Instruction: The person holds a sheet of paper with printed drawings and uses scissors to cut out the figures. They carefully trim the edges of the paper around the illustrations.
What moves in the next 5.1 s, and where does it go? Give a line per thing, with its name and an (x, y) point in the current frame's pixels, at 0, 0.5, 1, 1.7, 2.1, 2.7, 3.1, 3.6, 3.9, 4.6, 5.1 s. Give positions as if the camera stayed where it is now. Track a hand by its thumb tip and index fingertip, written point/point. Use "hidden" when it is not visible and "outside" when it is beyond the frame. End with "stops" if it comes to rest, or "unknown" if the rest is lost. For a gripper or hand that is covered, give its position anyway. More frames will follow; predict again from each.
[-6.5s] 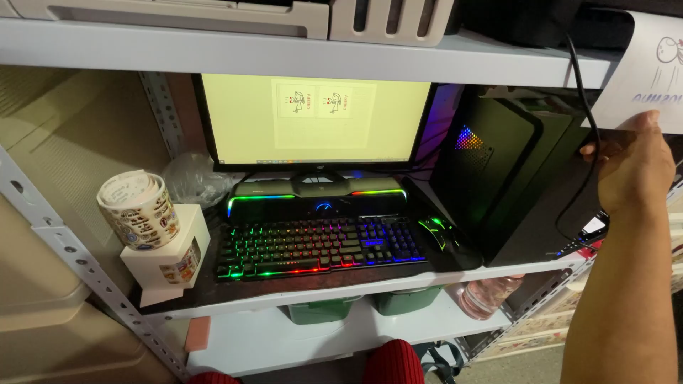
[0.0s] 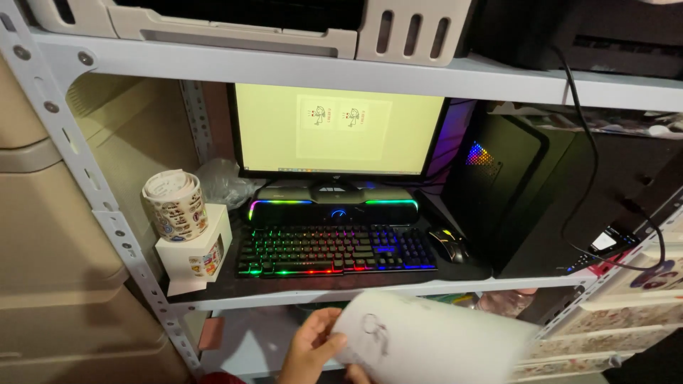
white paper sheet with printed drawings: (432, 341) (340, 347) (352, 352) (333, 331) (359, 294) (355, 280) stops
left hand: (345, 337)/(341, 314) (305, 329)/(314, 307) (314, 354)/(329, 342) (296, 277)/(307, 256) (290, 286)/(289, 250) (285, 286)/(292, 270) stops
right hand: (310, 373)/(316, 361) (403, 335)/(374, 335) (448, 340)/(413, 325) (393, 355)/(386, 341) (416, 321)/(416, 308) (422, 298)/(424, 298) (421, 285)/(418, 283) stops

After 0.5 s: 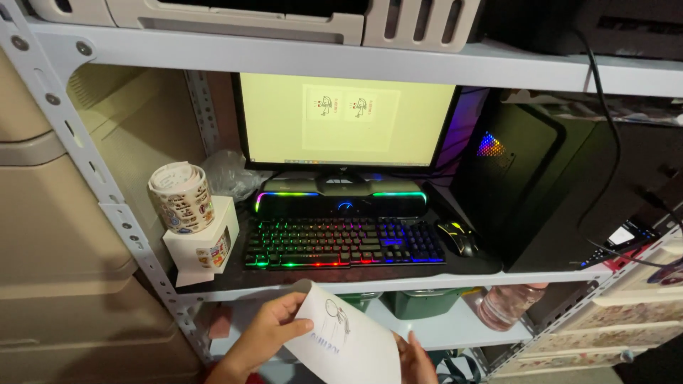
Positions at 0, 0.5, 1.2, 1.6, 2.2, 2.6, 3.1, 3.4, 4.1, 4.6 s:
white paper sheet with printed drawings: (347, 341) (359, 347) (340, 326) (366, 289) (362, 275) stops
left hand: (312, 324)/(321, 302) (321, 350)/(336, 338) (303, 272)/(314, 252) (297, 281)/(295, 244) (292, 281)/(299, 265) stops
right hand: (410, 330)/(381, 329) (456, 336)/(420, 320) (400, 351)/(393, 336) (423, 316)/(423, 303) (429, 293)/(431, 293) (429, 280)/(425, 278) stops

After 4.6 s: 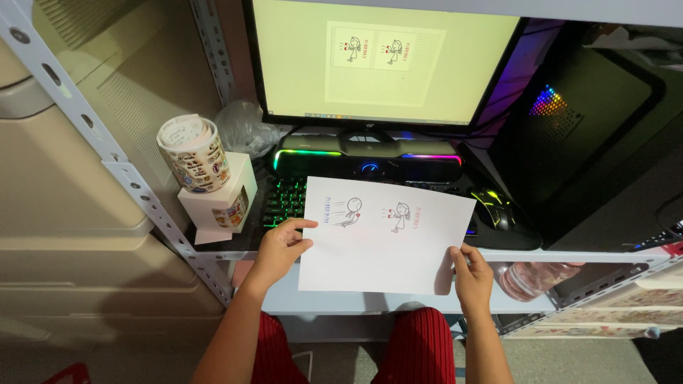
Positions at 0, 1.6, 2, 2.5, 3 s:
white paper sheet with printed drawings: (384, 236) (235, 292) (236, 295) (237, 299) (237, 302)
crumpled clear plastic bag: (244, 128) (244, 128) (244, 128) (244, 128) (219, 67)
left hand: (310, 242)/(317, 226) (194, 325)/(200, 306) unknown
right hand: (456, 250)/(451, 249) (352, 209)/(347, 201) (262, 164)/(256, 158) (235, 170)/(240, 161) (248, 103)/(244, 85)

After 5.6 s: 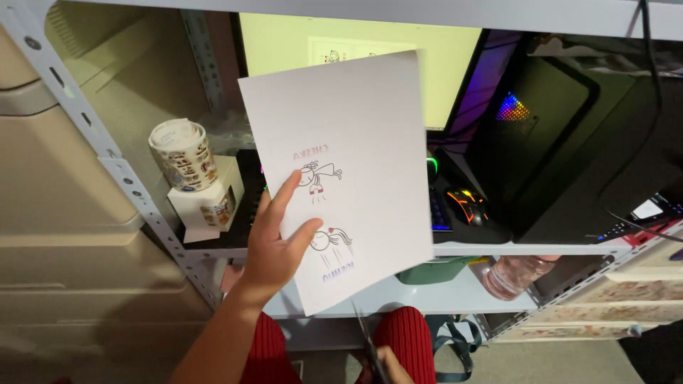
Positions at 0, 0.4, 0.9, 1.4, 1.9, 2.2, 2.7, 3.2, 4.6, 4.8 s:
white paper sheet with printed drawings: (344, 176) (318, 165) (317, 164) (314, 167) stops
black-handled scissors: (370, 347) (368, 324) (369, 319) (366, 318) (364, 318) stops
left hand: (316, 223)/(299, 176) (295, 221)/(263, 166) (292, 222)/(266, 165) stops
right hand: (360, 370)/(368, 370) (389, 372)/(352, 320) (390, 364)/(355, 347) (390, 366)/(359, 346) (390, 364)/(353, 351) (391, 364)/(360, 348) (391, 361)/(355, 348) (390, 364)/(359, 349) (385, 361)/(366, 355) (385, 363)/(366, 354)

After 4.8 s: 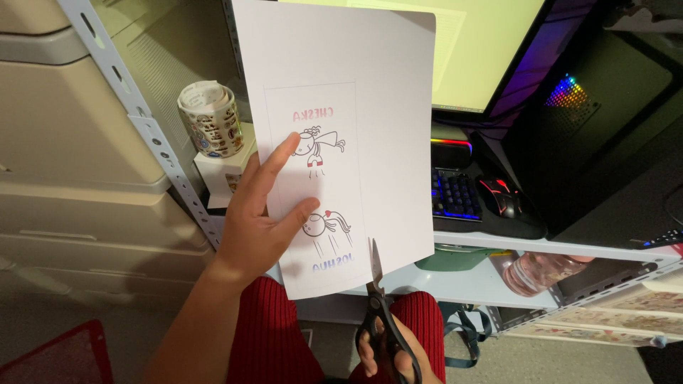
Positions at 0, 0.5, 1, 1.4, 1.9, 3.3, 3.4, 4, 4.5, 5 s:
white paper sheet with printed drawings: (343, 145) (343, 145) (342, 146) (343, 145) (343, 147) (342, 149) (343, 149) (342, 150) (341, 153) (355, 162)
left hand: (312, 199)/(296, 139) (313, 200)/(296, 140) (312, 201)/(295, 142) (313, 201)/(294, 141) (311, 201)/(294, 143) (311, 205)/(293, 146) (313, 204)/(294, 146) (313, 206)/(294, 147) (315, 212)/(298, 151) (324, 219)/(307, 156)
right hand: (401, 351)/(380, 339) (399, 348)/(379, 340) (398, 346)/(380, 340) (395, 346)/(378, 343) (392, 346)/(378, 341) (388, 346)/(369, 340) (388, 347)/(371, 339) (384, 347)/(366, 338) (386, 347)/(375, 343) (385, 347)/(374, 341)

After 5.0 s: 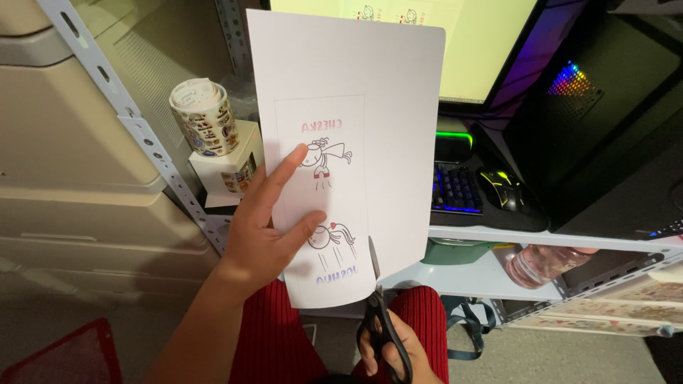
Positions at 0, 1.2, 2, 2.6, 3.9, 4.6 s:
white paper sheet with printed drawings: (350, 156) (361, 170) (360, 173) (368, 184) (369, 193) (367, 193)
left hand: (320, 214)/(301, 151) (326, 229)/(317, 160) (325, 230)/(316, 164) (331, 240)/(324, 174) (335, 246)/(330, 180) (335, 246)/(328, 181)
right hand: (385, 341)/(375, 335) (386, 340)/(376, 331) (384, 340)/(359, 299) (384, 338)/(369, 327) (387, 337)/(355, 307) (382, 338)/(357, 312)

